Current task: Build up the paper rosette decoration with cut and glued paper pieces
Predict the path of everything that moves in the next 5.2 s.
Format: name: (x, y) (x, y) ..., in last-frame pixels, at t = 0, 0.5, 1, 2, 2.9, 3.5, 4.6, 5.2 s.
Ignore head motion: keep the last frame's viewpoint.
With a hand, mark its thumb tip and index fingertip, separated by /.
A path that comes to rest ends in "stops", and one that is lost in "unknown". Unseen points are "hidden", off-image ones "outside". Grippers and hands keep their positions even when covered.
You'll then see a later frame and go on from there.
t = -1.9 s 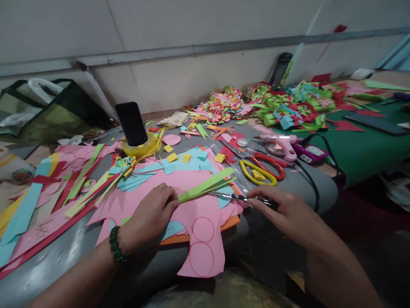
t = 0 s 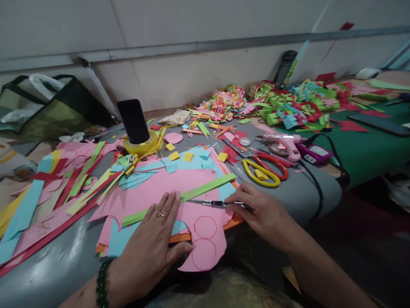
craft knife: (218, 204) (215, 207) (221, 200) (217, 203) (213, 206) (220, 197) (211, 205) (203, 209)
wide green paper strip: (186, 196) (185, 197) (190, 193) (193, 191) (193, 191) (201, 184) (199, 187) (197, 187)
pink paper sheet with drawn circles: (183, 207) (183, 209) (185, 204) (186, 204) (182, 204) (184, 198) (181, 200) (177, 201)
left hand: (188, 242)/(183, 198) (188, 249)/(181, 199) (193, 249)/(182, 198) (200, 244)/(185, 195) (194, 253)/(176, 200) (200, 248)/(181, 195) (185, 254)/(171, 203) (175, 258)/(164, 205)
right hand: (230, 204)/(226, 208) (228, 207)/(223, 211) (231, 201)/(229, 203) (229, 204)/(227, 207) (227, 207)/(225, 211) (228, 198)/(226, 200) (223, 204)/(220, 207) (217, 208)/(212, 210)

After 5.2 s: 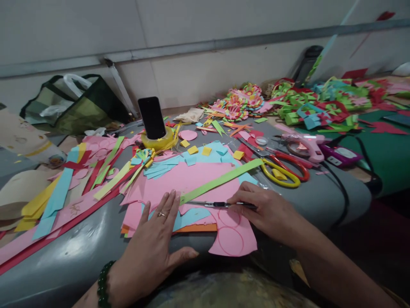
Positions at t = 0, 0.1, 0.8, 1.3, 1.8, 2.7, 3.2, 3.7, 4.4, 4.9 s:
craft knife: (220, 204) (218, 205) (216, 206) (213, 209) (211, 208) (204, 209) (203, 211) (204, 215) (249, 166) (223, 156)
wide green paper strip: (215, 183) (214, 183) (213, 184) (215, 187) (214, 186) (218, 184) (220, 181) (222, 181) (209, 189) (195, 190)
left hand: (193, 249)/(182, 197) (192, 250)/(182, 198) (190, 255)/(180, 202) (191, 260)/(179, 203) (186, 266)/(179, 200) (188, 269)/(178, 201) (189, 266)/(179, 200) (189, 261)/(179, 201) (176, 204)/(173, 198) (180, 207)/(179, 209)
right hand: (234, 204)/(229, 206) (233, 205)/(228, 207) (230, 206)/(226, 209) (226, 210)/(223, 213) (225, 210)/(223, 214) (215, 213)/(216, 214) (211, 215)/(213, 218) (214, 218)/(214, 220) (259, 167)/(252, 168) (228, 163)/(226, 160)

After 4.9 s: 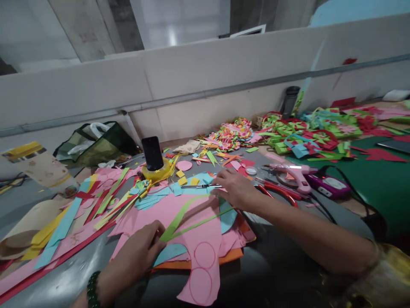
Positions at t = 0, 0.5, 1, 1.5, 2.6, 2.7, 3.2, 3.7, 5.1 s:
craft knife: (208, 186) hidden hidden hidden (200, 182) stops
wide green paper strip: (176, 221) (166, 200) (164, 197) (175, 188) (165, 177) stops
thin green paper strip: (200, 223) (192, 208) (184, 194) (177, 180) (165, 199) (164, 202) (161, 199) (167, 203) (171, 202)
left hand: (164, 238)/(162, 241) (156, 215)/(155, 219) (157, 205)/(157, 208) (171, 202)/(172, 181) (167, 189)/(169, 190) (166, 189)/(169, 189) (165, 188)/(163, 189) (170, 192)/(173, 198) (171, 191)/(172, 205)
right hand: (211, 193)/(211, 190) (174, 194)/(170, 180) (184, 175)/(179, 174) (186, 175)/(179, 166) (168, 223)/(159, 230) (170, 226)/(163, 234) (165, 228)/(166, 230) (167, 186)/(173, 193) (176, 177)/(181, 170)

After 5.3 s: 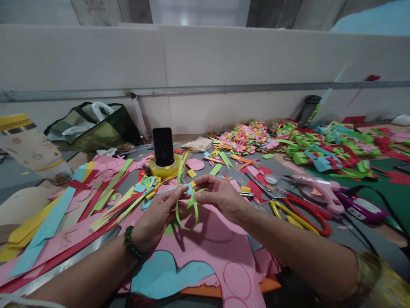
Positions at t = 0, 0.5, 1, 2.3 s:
left hand: (185, 189)/(191, 191) (183, 188)/(192, 184) (193, 197)/(196, 207) (192, 201)/(192, 207)
right hand: (195, 197)/(197, 184) (183, 213)/(192, 202) (190, 198)/(197, 189) (188, 206)/(190, 192)

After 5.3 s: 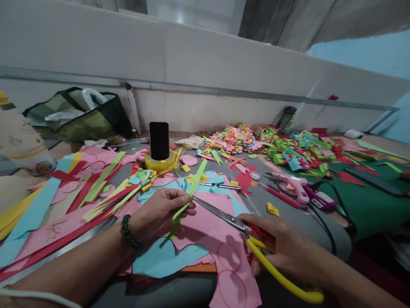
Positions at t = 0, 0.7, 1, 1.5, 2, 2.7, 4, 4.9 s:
thin green paper strip: (181, 210) (178, 201) (181, 204) (191, 210) (192, 214) (190, 219) (196, 195) (193, 183)
left hand: (196, 197)/(193, 204) (189, 190)/(185, 192) (189, 193)/(185, 182) (201, 204)/(192, 192) (197, 203)/(196, 207) (190, 202)/(196, 212) (196, 207)/(197, 200) (176, 184)/(172, 180)

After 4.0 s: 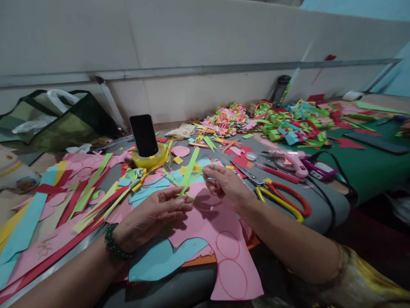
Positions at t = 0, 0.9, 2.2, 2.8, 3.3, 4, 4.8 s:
thin green paper strip: (186, 188) (181, 176) (186, 209) (187, 209) (188, 201) stops
left hand: (187, 201)/(189, 193) (163, 181)/(158, 177) (190, 205)/(187, 216) (189, 201)/(187, 215) (193, 203)/(189, 216) (190, 210)/(192, 223) (195, 210)/(192, 215)
right hand: (203, 168)/(205, 173) (199, 171)/(198, 175) (188, 194)/(194, 195) (188, 195)/(191, 188) (189, 192)/(191, 184) (190, 187)/(195, 180) (189, 190)/(194, 185)

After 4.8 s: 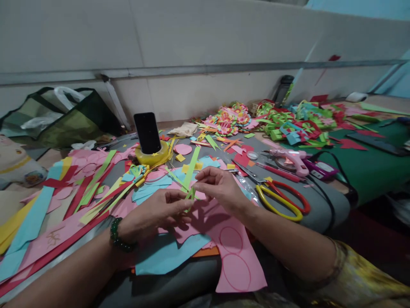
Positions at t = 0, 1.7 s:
thin green paper strip: (190, 197) (184, 211)
left hand: (197, 204)/(194, 209) (184, 206)/(180, 213)

